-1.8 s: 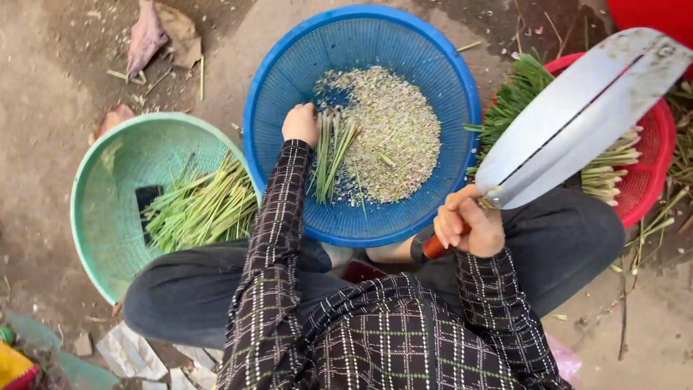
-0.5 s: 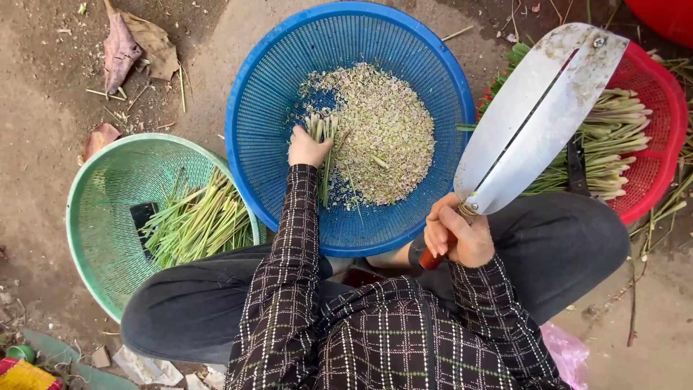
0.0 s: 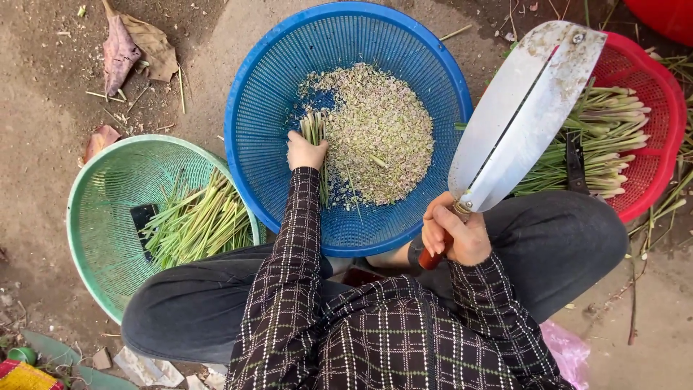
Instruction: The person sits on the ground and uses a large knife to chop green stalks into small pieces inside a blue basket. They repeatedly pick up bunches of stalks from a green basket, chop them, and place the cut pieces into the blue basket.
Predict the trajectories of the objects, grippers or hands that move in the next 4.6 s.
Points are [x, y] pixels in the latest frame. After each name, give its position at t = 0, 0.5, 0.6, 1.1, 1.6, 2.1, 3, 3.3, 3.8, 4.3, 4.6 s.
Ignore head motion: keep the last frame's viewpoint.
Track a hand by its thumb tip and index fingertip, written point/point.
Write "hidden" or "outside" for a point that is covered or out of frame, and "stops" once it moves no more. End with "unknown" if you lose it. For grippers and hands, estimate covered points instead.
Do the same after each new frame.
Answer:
large slotted knife with red handle: [514, 130] [507, 128] [510, 129] [505, 125] [493, 124] [482, 114] [474, 108] [462, 122] [468, 115] [438, 124] [416, 82]
bunch of trimmed lemongrass stalks: [316, 149] [306, 140] [300, 138] [314, 127] [330, 172] [332, 185] [209, 164] [251, 174] [332, 175] [334, 207] [334, 207]
left hand: [323, 142]/[301, 138] [315, 145]/[305, 142] [307, 139]/[299, 134] [328, 121]/[322, 112] [346, 173]/[340, 166] [344, 173]/[335, 164] [251, 122]/[241, 115] [259, 148]/[259, 138] [332, 151]/[325, 140] [364, 151]/[366, 149] [367, 124]/[368, 118]
right hand: [437, 209]/[426, 216] [435, 205]/[425, 215] [435, 204]/[425, 214] [435, 201]/[426, 210] [427, 199]/[420, 208] [422, 194]/[415, 205] [420, 184]/[416, 193] [417, 186]/[417, 212] [423, 188]/[419, 199] [415, 187]/[416, 192] [403, 155]/[413, 170]

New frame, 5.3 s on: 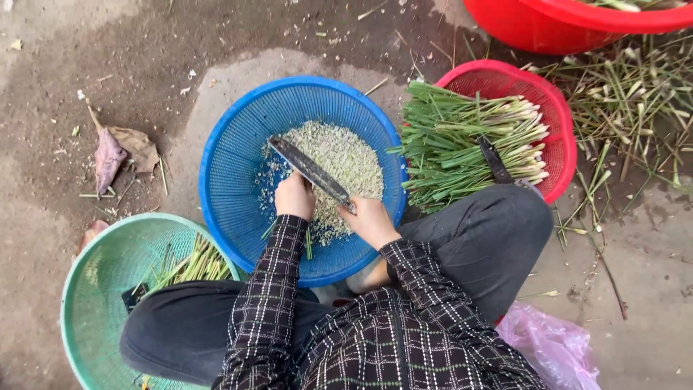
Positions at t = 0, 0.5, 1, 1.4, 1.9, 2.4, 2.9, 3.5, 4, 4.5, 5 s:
large slotted knife with red handle: [312, 173] [316, 171] [311, 179] [316, 172] [340, 158] [324, 168] [318, 171] [320, 170] [346, 151] [318, 161] [309, 180]
left hand: [306, 181]/[306, 181] [311, 186]/[314, 183] [308, 190]/[308, 188] [318, 194]/[321, 190] [339, 208]/[341, 202] [313, 193]/[316, 189] [320, 195]/[325, 191] [325, 194]/[327, 192] [341, 202]/[343, 198] [329, 199]/[330, 196] [310, 191]/[309, 192]

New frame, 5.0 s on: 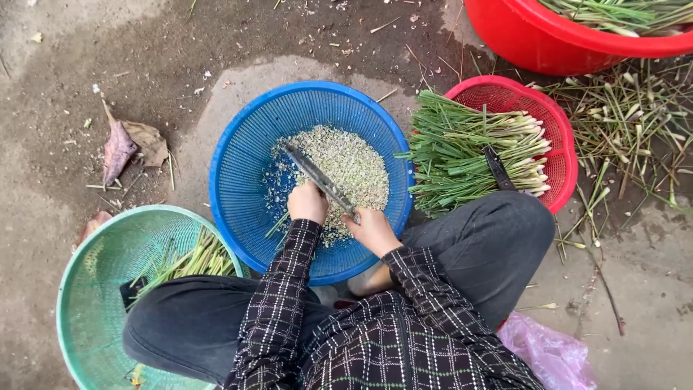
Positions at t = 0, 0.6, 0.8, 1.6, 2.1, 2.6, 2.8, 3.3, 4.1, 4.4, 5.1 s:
large slotted knife with red handle: [321, 181] [364, 159] [363, 161] [335, 176] [328, 177] [322, 181] [331, 174] [323, 183] [324, 177] [336, 165] [347, 154]
bunch of trimmed lemongrass stalks: [281, 222] [281, 222] [281, 222] [281, 222] [281, 222] [281, 222] [281, 222] [281, 222] [281, 222] [281, 222] [300, 191]
left hand: [319, 193]/[318, 193] [358, 204]/[362, 208] [358, 209]/[360, 213] [337, 200]/[341, 197] [329, 195]/[330, 195] [323, 193]/[323, 194] [333, 195]/[336, 194] [326, 195]/[325, 198] [328, 198]/[328, 198] [301, 177]/[274, 172] [310, 188]/[302, 173]
right hand: [345, 216]/[357, 227] [359, 198]/[366, 214] [364, 203]/[370, 210] [349, 207]/[365, 219] [347, 215]/[356, 220] [346, 215]/[356, 226] [348, 214]/[360, 222] [345, 219]/[357, 225] [344, 215]/[355, 222] [349, 208]/[360, 213] [350, 196]/[363, 199]

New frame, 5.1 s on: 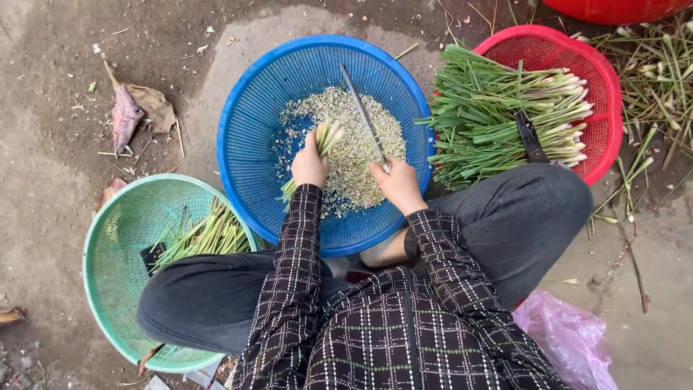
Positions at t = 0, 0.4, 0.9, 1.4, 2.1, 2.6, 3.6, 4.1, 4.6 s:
large slotted knife with red handle: [365, 117] [385, 112] [354, 108] [325, 145] [322, 149] [336, 133] [318, 144] [307, 145] [303, 160]
bunch of trimmed lemongrass stalks: [312, 159] [329, 178] [332, 204] [292, 174] [291, 182] [312, 187] [292, 184] [293, 192] [270, 190]
left hand: [324, 152]/[317, 136] [349, 170]/[347, 155] [363, 209]/[361, 200] [329, 163]/[321, 153] [315, 156]/[315, 153] [335, 172]/[334, 162] [317, 165]/[313, 163] [317, 170]/[313, 164] [294, 158]/[292, 164]
right hand: [367, 165]/[381, 167] [366, 154]/[370, 152] [342, 179]/[351, 169] [348, 186]/[366, 192] [348, 188]/[359, 194] [356, 176]/[364, 181] [349, 191]/[354, 187] [342, 183]/[347, 189] [340, 198]/[349, 201]

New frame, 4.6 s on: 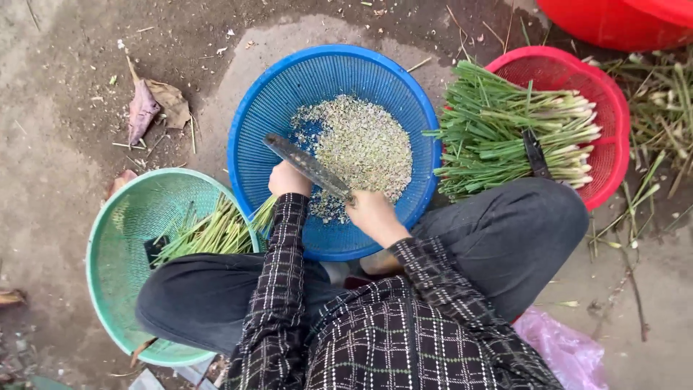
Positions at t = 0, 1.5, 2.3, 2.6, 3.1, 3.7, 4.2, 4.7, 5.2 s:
large slotted knife with red handle: [310, 168] [309, 159] [312, 142] [344, 111] [354, 114] [308, 162] [324, 146] [328, 145] [311, 167]
bunch of trimmed lemongrass stalks: [276, 197] [281, 191] [331, 194] [309, 192] [300, 191] [277, 195] [302, 201] [315, 208] [270, 198]
left hand: [301, 166]/[299, 171] [304, 171]/[301, 164] [350, 212]/[347, 216] [348, 188]/[342, 180] [324, 171]/[326, 160] [298, 167]/[296, 168] [322, 179]/[324, 180] [347, 191]/[342, 182] [296, 169]/[296, 168]
right hand: [345, 206]/[353, 209] [344, 195]/[351, 200] [334, 195]/[341, 187] [344, 172]/[354, 168] [347, 169]/[353, 173] [339, 196]/[351, 205] [346, 191]/[352, 193] [348, 185]/[355, 190] [339, 204]/[350, 210]

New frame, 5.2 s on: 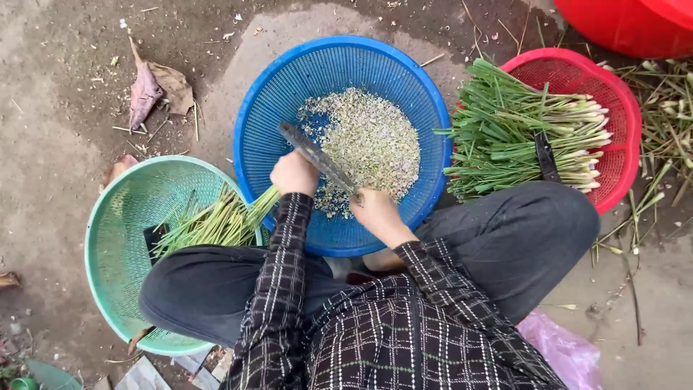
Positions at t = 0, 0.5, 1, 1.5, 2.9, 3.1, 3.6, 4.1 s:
large slotted knife with red handle: [321, 160] [340, 144] [326, 153] [346, 122] [329, 145] [318, 154] [326, 141] [338, 141]
bunch of trimmed lemongrass stalks: [277, 190] [314, 201] [298, 194] [352, 185] [310, 201] [287, 191] [311, 197] [324, 200]
left hand: [304, 162]/[304, 161] [346, 179]/[342, 180] [323, 172]/[322, 171] [366, 199]/[363, 196] [342, 180]/[338, 179] [314, 159]/[309, 162] [339, 176]/[336, 172] [359, 190]/[354, 179]
right hand: [347, 199]/[357, 205] [364, 184]/[368, 188] [354, 194]/[359, 196] [350, 175]/[353, 170] [351, 184]/[364, 196] [348, 192]/[356, 202] [353, 184]/[359, 189] [362, 187]/[367, 187]

